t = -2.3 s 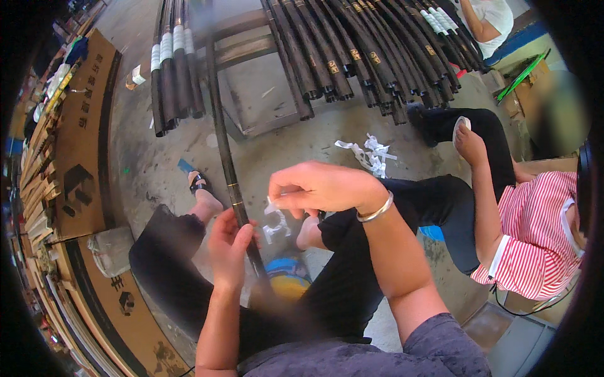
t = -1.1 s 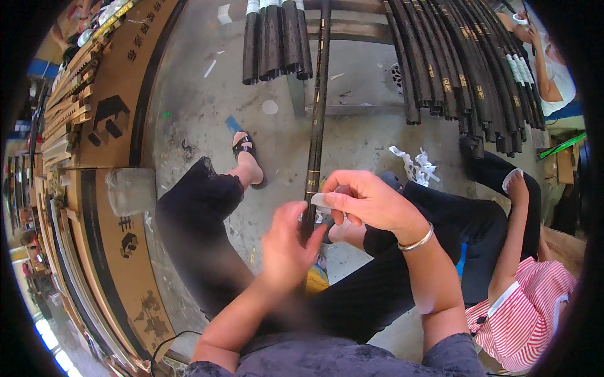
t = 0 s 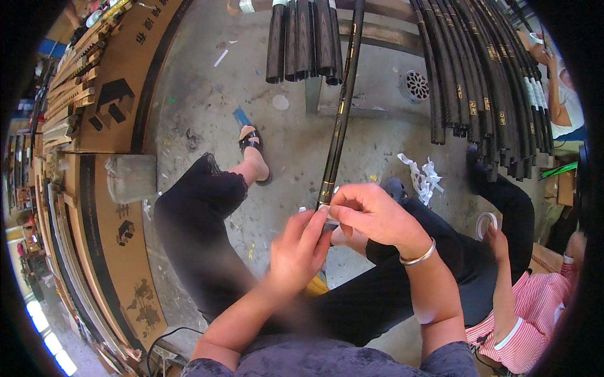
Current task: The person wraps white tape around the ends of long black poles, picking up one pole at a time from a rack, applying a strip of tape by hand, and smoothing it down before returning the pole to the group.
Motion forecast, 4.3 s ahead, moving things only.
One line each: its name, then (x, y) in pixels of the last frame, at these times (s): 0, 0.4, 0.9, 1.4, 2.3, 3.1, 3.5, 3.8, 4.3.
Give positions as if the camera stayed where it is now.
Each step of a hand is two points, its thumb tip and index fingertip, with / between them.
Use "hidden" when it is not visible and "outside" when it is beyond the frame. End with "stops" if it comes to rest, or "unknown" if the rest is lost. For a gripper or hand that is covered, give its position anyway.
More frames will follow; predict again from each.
roll of white tape: (343, 217) (344, 216) (343, 216) (343, 215) (342, 215) (342, 217) (344, 219) (352, 221) (355, 223)
left hand: (324, 234)/(324, 209) (324, 234)/(322, 208) (324, 235)/(322, 208) (324, 233)/(322, 208) (321, 232)/(318, 207) (321, 233)/(318, 207) (315, 233)/(311, 203) (318, 231)/(309, 201) (314, 229)/(306, 200)
right hand: (332, 211)/(333, 215) (331, 210)/(333, 214) (331, 210)/(333, 215) (331, 209)/(334, 215) (331, 210)/(334, 213) (328, 211)/(330, 213) (329, 214)/(328, 214) (341, 218)/(334, 211) (343, 222)/(340, 212)

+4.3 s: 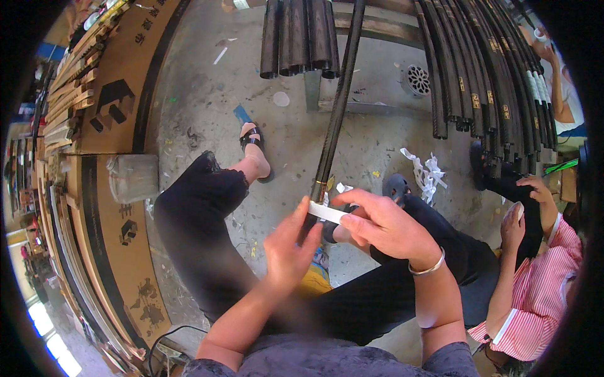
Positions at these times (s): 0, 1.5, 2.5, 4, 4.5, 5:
left hand: (314, 227)/(305, 198) (320, 228)/(311, 210) (317, 226)/(315, 220) (329, 232)/(318, 218) (326, 230)/(319, 221) (324, 230)/(316, 220)

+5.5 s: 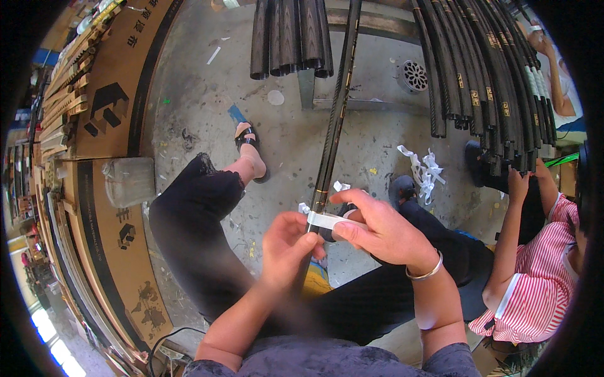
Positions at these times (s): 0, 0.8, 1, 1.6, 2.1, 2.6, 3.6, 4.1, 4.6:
left hand: (314, 233)/(307, 220) (314, 232)/(299, 220) (316, 231)/(296, 219) (312, 231)/(299, 221) (307, 232)/(301, 221) (307, 233)/(301, 223) (305, 233)/(305, 225) stops
right hand: (341, 226)/(338, 204) (340, 229)/(338, 203) (342, 232)/(340, 205) (342, 228)/(341, 204) (339, 228)/(340, 208) (339, 229)/(337, 206) (337, 228)/(337, 213) (328, 225)/(329, 218) (322, 224)/(323, 220)

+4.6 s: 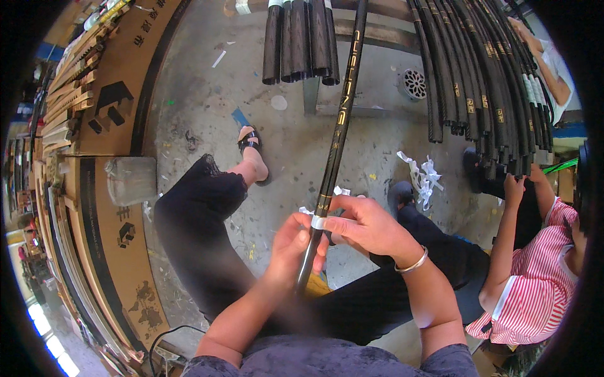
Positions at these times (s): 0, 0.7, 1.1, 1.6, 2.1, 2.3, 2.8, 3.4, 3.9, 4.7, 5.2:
long black pole with gold lettering: (336, 149) (341, 135) (338, 107) (335, 111) (341, 117) (339, 123) (339, 118) (359, 125) (362, 127) (354, 128) (339, 114)
roll of white tape: (344, 223) hidden hidden hidden hidden hidden hidden (323, 216) (328, 214) (348, 220) hidden
left hand: (304, 231)/(311, 225) (330, 248)/(322, 216) (328, 243)/(316, 232) (329, 243)/(319, 232) (326, 246)/(321, 234) (325, 244)/(321, 233) (322, 244)/(319, 236) (335, 250)/(335, 239) (338, 247)/(331, 236) (323, 248)/(325, 230) (324, 248)/(316, 223)
right hand: (325, 224)/(325, 221) (323, 217)/(320, 205) (322, 214)/(324, 200) (315, 211)/(314, 192) (323, 215)/(321, 198) (323, 214)/(320, 198) (326, 215)/(320, 195) (332, 215)/(325, 207) (338, 216)/(332, 209) (341, 224)/(339, 216) (325, 224)/(328, 213)

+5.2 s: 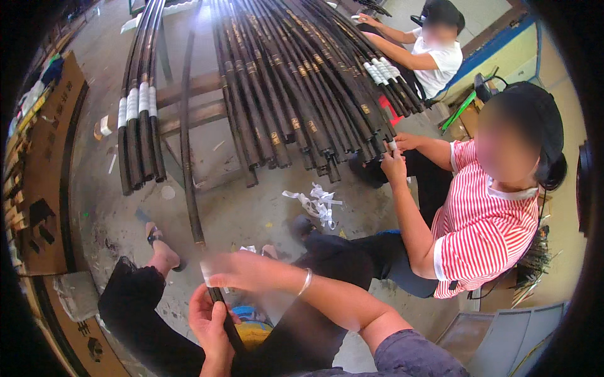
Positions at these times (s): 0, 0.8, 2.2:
long black pole with gold lettering: (190, 193) (186, 192) (202, 191)
left hand: (222, 301)/(210, 283) (215, 296)/(205, 277) (234, 291)/(221, 268)
right hand: (208, 281)/(215, 273) (205, 282)/(205, 269) (222, 279)/(219, 276)

